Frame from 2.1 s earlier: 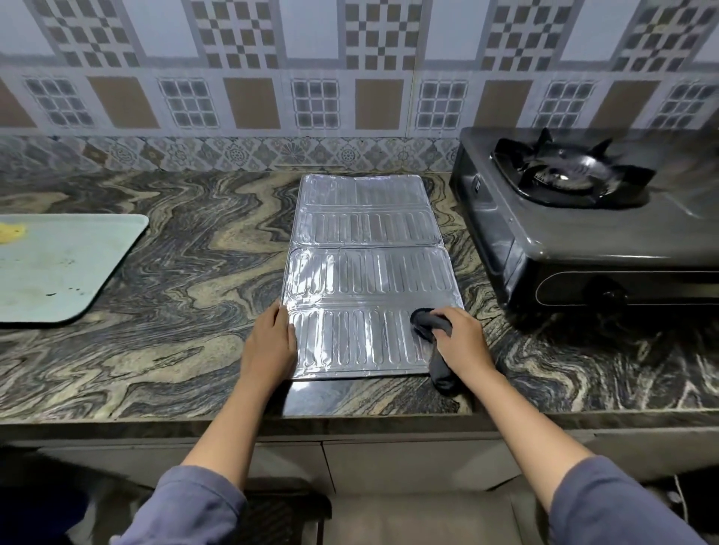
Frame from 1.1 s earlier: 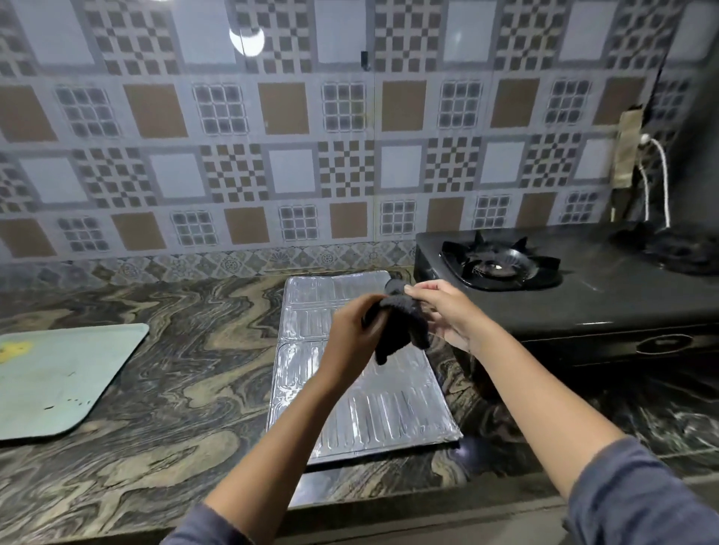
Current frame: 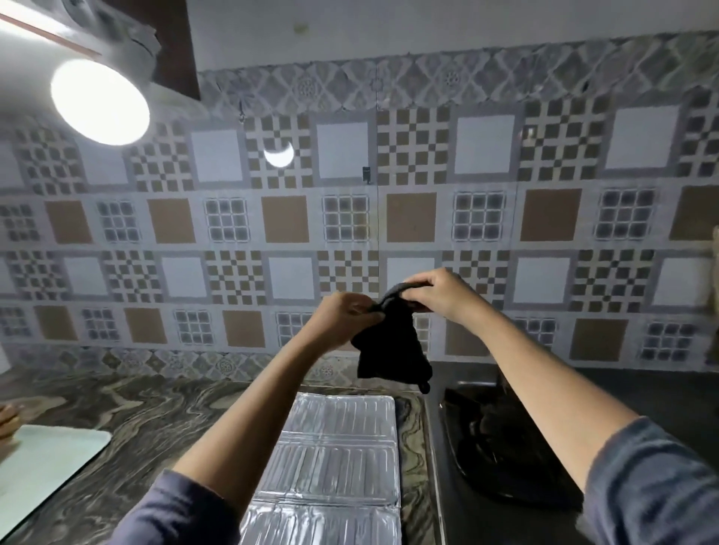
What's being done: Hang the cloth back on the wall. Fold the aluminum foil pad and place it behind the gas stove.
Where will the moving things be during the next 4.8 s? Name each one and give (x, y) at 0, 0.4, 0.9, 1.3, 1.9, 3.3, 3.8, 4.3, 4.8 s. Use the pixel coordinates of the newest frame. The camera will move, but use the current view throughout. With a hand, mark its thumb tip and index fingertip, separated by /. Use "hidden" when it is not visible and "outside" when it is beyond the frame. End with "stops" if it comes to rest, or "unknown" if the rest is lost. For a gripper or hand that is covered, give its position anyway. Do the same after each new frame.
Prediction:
dark gray cloth: (392, 343) (363, 287) (363, 225) (360, 196) (363, 207) stops
folding aluminum foil pad: (331, 478) (331, 478) (331, 478) (331, 478) (331, 478) (331, 478) (331, 478) (331, 478) (324, 539)
left hand: (379, 314)/(381, 310) (348, 245)/(352, 246) (355, 195)/(356, 199) (348, 169)/(350, 168) (348, 185)/(351, 175) (358, 201)/(352, 187) (358, 202)/(353, 185) (296, 285)/(291, 272) (224, 527)/(205, 532)
right hand: (401, 291)/(395, 292) (382, 242)/(382, 246) (376, 185)/(379, 189) (378, 166)/(386, 160) (371, 172)/(374, 174) (373, 195)/(378, 175) (372, 198)/(381, 177) (336, 267)/(336, 250) (240, 499)/(228, 471)

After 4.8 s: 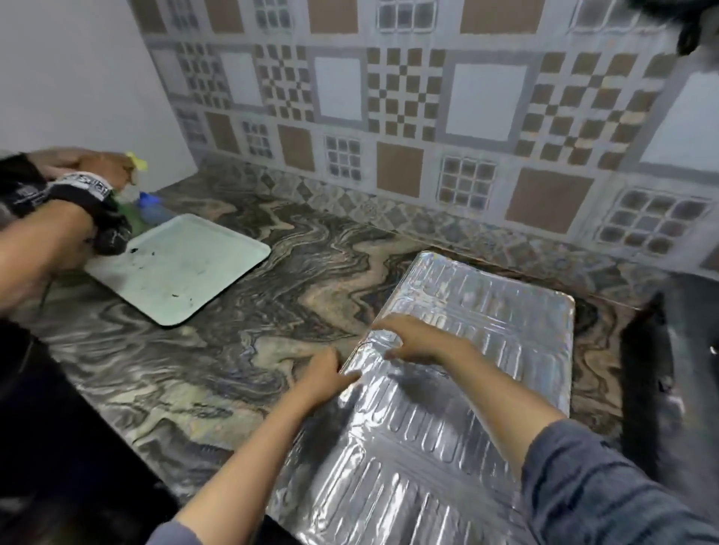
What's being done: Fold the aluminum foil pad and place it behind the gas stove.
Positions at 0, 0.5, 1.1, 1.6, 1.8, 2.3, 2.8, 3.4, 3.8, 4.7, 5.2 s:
folding aluminum foil pad: (449, 410) (434, 414) (338, 336) (392, 248) (442, 241) (569, 232) (658, 168) (648, 165) (705, 124) outside (704, 181)
left hand: (365, 374)/(346, 369) (350, 410)/(336, 396) (280, 221)/(290, 208) (316, 165)/(333, 150) (359, 152)/(375, 137) (470, 140)/(485, 126) (564, 93)/(585, 78) (531, 93)/(554, 72) (566, 53)/(596, 21) (660, 94)/(687, 73) (592, 89)/(608, 66)
right hand: (382, 355)/(370, 324) (361, 381)/(349, 349) (351, 206)/(334, 199) (477, 158)/(463, 150) (532, 151)/(507, 141) (655, 145)/(619, 145) outside/(715, 110) outside outside outside outside

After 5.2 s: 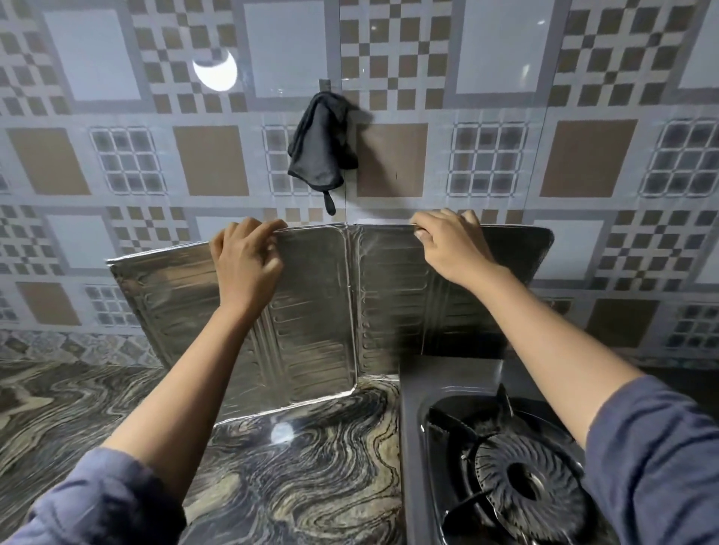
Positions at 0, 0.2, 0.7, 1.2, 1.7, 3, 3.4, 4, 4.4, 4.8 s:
folding aluminum foil pad: (353, 306) (328, 301) (350, 337) (372, 336) (387, 336) (418, 317) (429, 318) (473, 312) (484, 315) (498, 311)
left hand: (270, 245)/(281, 226) (245, 256)/(259, 233) (273, 279)/(284, 264) (309, 279)/(318, 262) (355, 284)/(369, 263) (314, 301)/(296, 275) (271, 313)/(260, 290) (312, 296)/(304, 278) (311, 301)/(304, 278) (334, 285)/(336, 265)
right hand: (423, 224)/(413, 223) (402, 228)/(389, 224) (412, 255)/(401, 258) (400, 267)/(394, 261) (401, 260)/(393, 262) (436, 262)/(425, 265) (452, 256)/(440, 257) (520, 269)/(502, 257) (529, 272)/(507, 256) (539, 265)/(522, 255)

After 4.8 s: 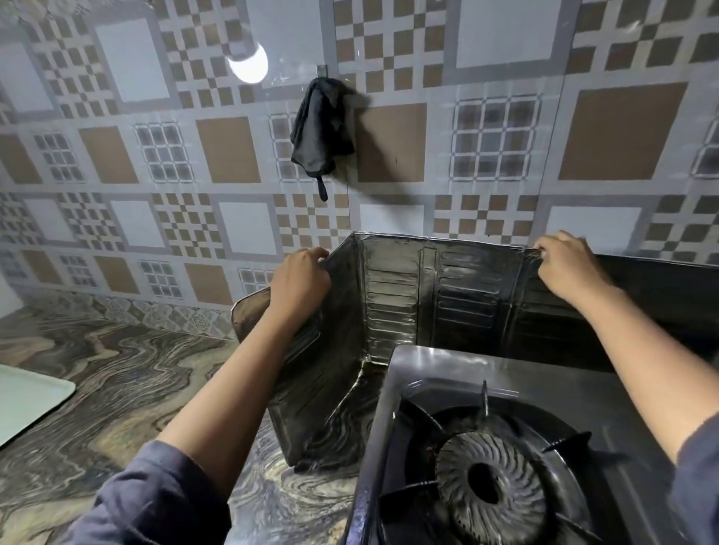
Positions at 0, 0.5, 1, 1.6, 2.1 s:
folding aluminum foil pad: (494, 306) (481, 307) (524, 308) (512, 305) (533, 303)
left hand: (320, 269)/(327, 250) (317, 277)/(311, 262) (364, 272)/(359, 257) (355, 275)/(351, 261) (405, 261)/(410, 239)
right hand: (553, 258)/(537, 246) (501, 251)/(488, 241) (564, 248)/(545, 242) (533, 243)/(523, 240) (558, 244)/(553, 243)

